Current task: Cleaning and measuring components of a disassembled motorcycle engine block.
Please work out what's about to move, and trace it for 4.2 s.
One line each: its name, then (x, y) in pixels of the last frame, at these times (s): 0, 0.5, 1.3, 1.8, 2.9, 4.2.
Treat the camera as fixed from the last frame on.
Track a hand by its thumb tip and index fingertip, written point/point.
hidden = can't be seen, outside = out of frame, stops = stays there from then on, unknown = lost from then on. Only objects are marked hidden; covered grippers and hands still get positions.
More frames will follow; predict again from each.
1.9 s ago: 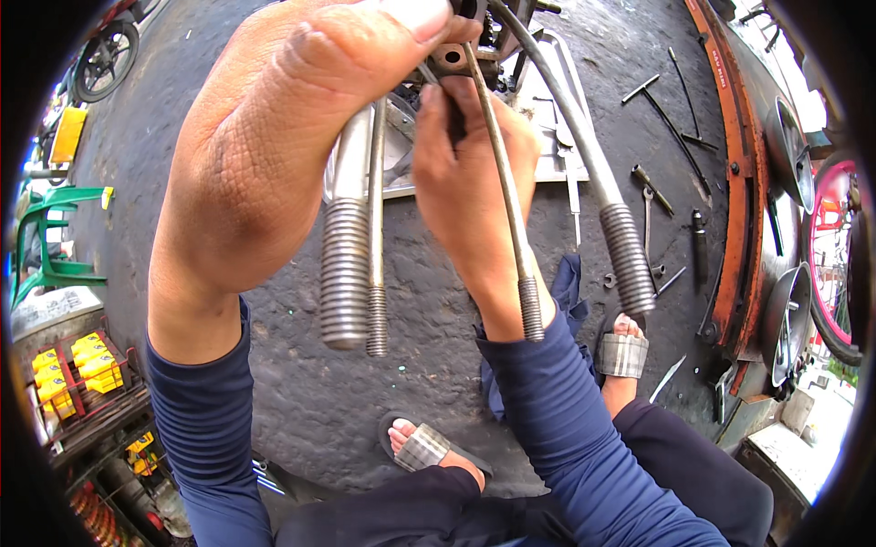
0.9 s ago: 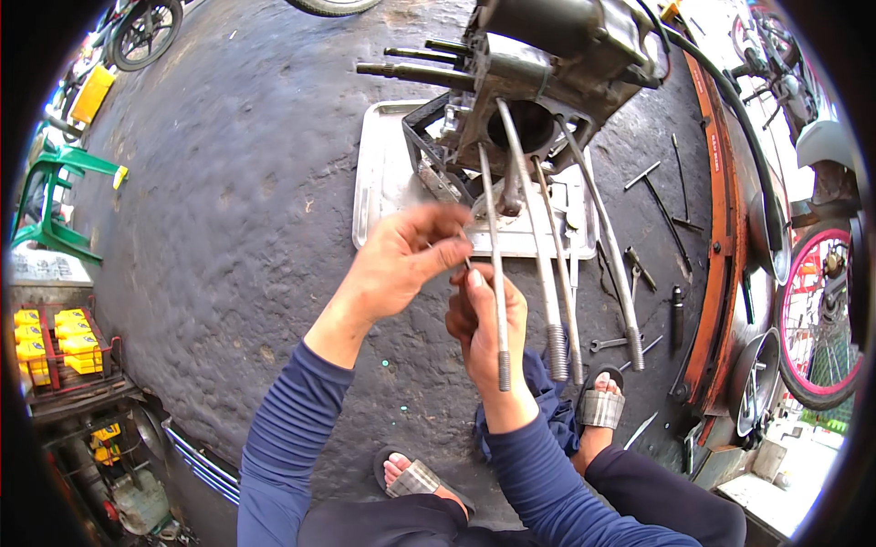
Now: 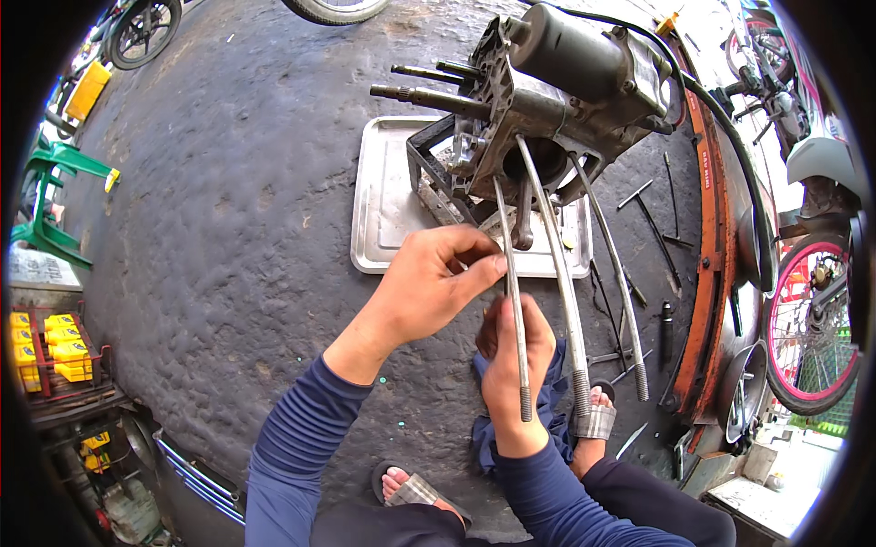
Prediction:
thin metal scraper blade: (545, 245) (637, 199) (582, 157) (581, 153) (601, 161) (557, 155)
left hand: (495, 259)/(491, 261) (480, 209)/(471, 176) (502, 149)/(495, 129) (522, 149)/(483, 132) (485, 147)/(486, 121) (503, 156)/(475, 114)
right hand: (508, 299)/(484, 304) (658, 226)/(662, 213) (600, 172)/(607, 167) (601, 172)/(610, 162) (632, 186)/(637, 176) (571, 182)/(578, 174)

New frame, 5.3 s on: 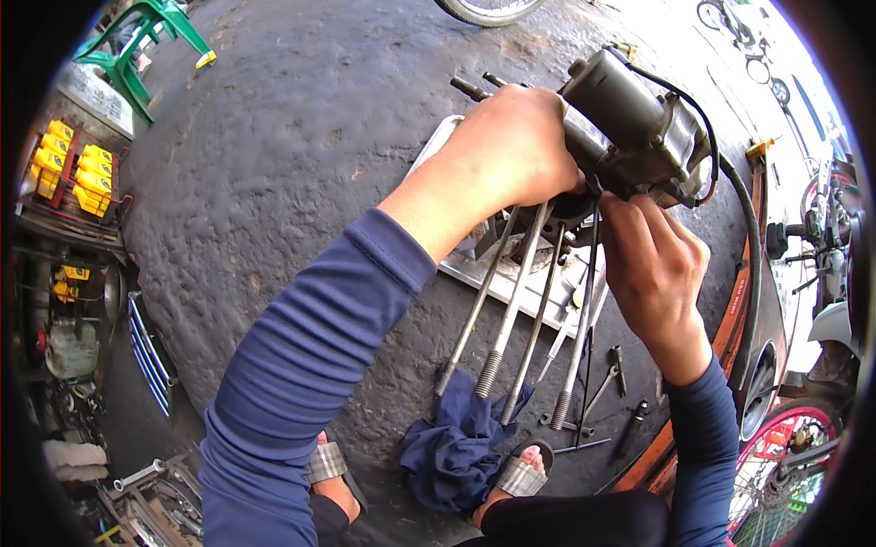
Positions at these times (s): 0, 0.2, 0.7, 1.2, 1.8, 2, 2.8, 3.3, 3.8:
thin metal scraper blade: (598, 191) (602, 188) (599, 190) (600, 192) (610, 206) (612, 330) (580, 491) (596, 413) (598, 234)
left hand: (568, 179)/(547, 139) (567, 178)/(549, 140) (565, 176)/(553, 140) (567, 177)/(556, 141) (556, 175)/(560, 126) (549, 179)/(554, 128) (395, 133)/(394, 129) (276, 527)/(267, 523) (554, 289)/(542, 260)
right hand: (617, 229)/(615, 207) (618, 228)/(618, 207) (610, 226)/(611, 211) (610, 227)/(610, 211) (616, 241)/(621, 221) (609, 316)/(617, 314) (583, 483)/(583, 487) (632, 323)/(634, 317) (615, 251)/(618, 235)

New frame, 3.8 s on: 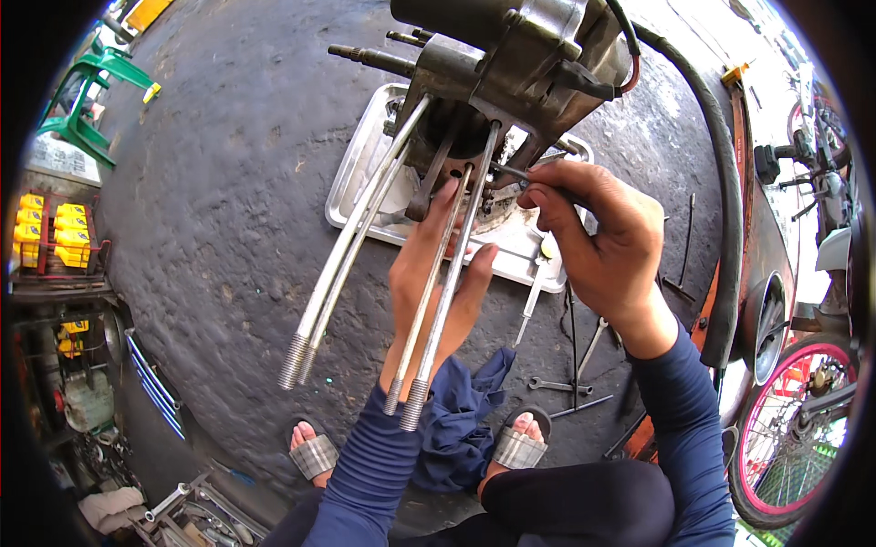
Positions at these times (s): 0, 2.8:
thin metal scraper blade: (513, 172) (587, 371)
left hand: (490, 245)/(470, 216) (411, 500)/(428, 485)
right hand: (540, 188)/(539, 169) (611, 366)/(613, 359)

